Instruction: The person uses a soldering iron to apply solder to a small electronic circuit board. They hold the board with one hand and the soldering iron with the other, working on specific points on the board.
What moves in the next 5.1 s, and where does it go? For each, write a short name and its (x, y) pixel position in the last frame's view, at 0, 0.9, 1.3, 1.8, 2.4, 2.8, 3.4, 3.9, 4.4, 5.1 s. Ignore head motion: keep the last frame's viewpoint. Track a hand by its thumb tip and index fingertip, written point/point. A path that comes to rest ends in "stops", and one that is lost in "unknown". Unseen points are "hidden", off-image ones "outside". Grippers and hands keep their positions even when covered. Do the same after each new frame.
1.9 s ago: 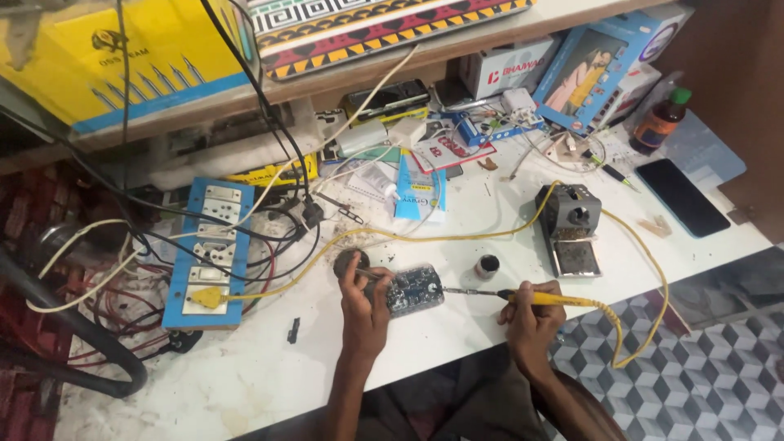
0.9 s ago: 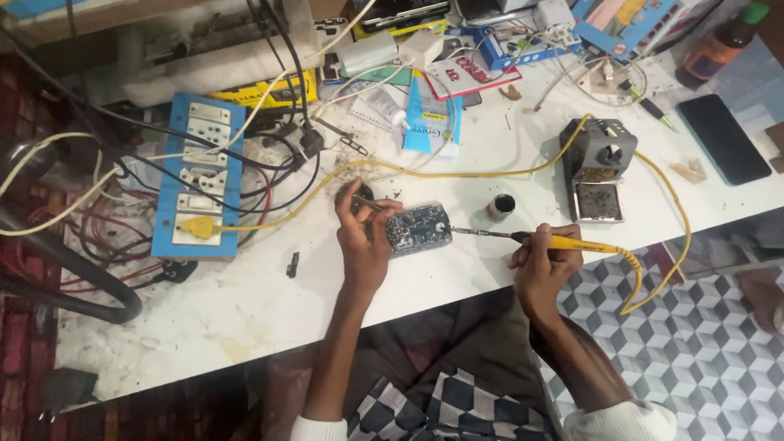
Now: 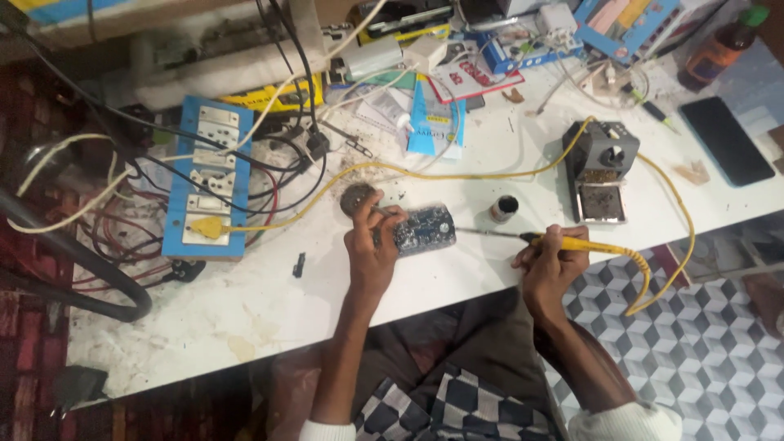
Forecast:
left hand: (390, 215)/(377, 190) (394, 215)/(384, 196) (394, 215)/(389, 197) (396, 218)/(391, 201) (389, 218)/(377, 196) (396, 214)/(396, 189) (395, 216)/(388, 192) (396, 216)/(387, 191) (395, 208)/(368, 175) (400, 212)/(385, 182)

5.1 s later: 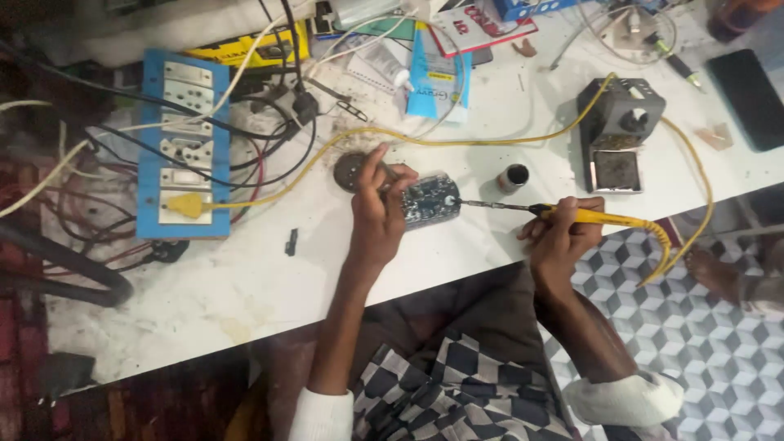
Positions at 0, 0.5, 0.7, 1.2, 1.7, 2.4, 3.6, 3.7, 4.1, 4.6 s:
thin metal tweezers: (391, 170) (391, 175) (398, 172) (387, 166) (394, 169) (382, 173) (377, 164) (376, 171) (378, 171) (374, 162)
left hand: (399, 182)/(382, 148) (404, 180)/(383, 143) (407, 181)/(391, 144) (405, 174)/(377, 131) (404, 180)/(384, 139) (397, 179)/(372, 144) (390, 176)/(370, 138) (387, 175)/(365, 138) (389, 177)/(368, 142) (384, 169)/(360, 136)

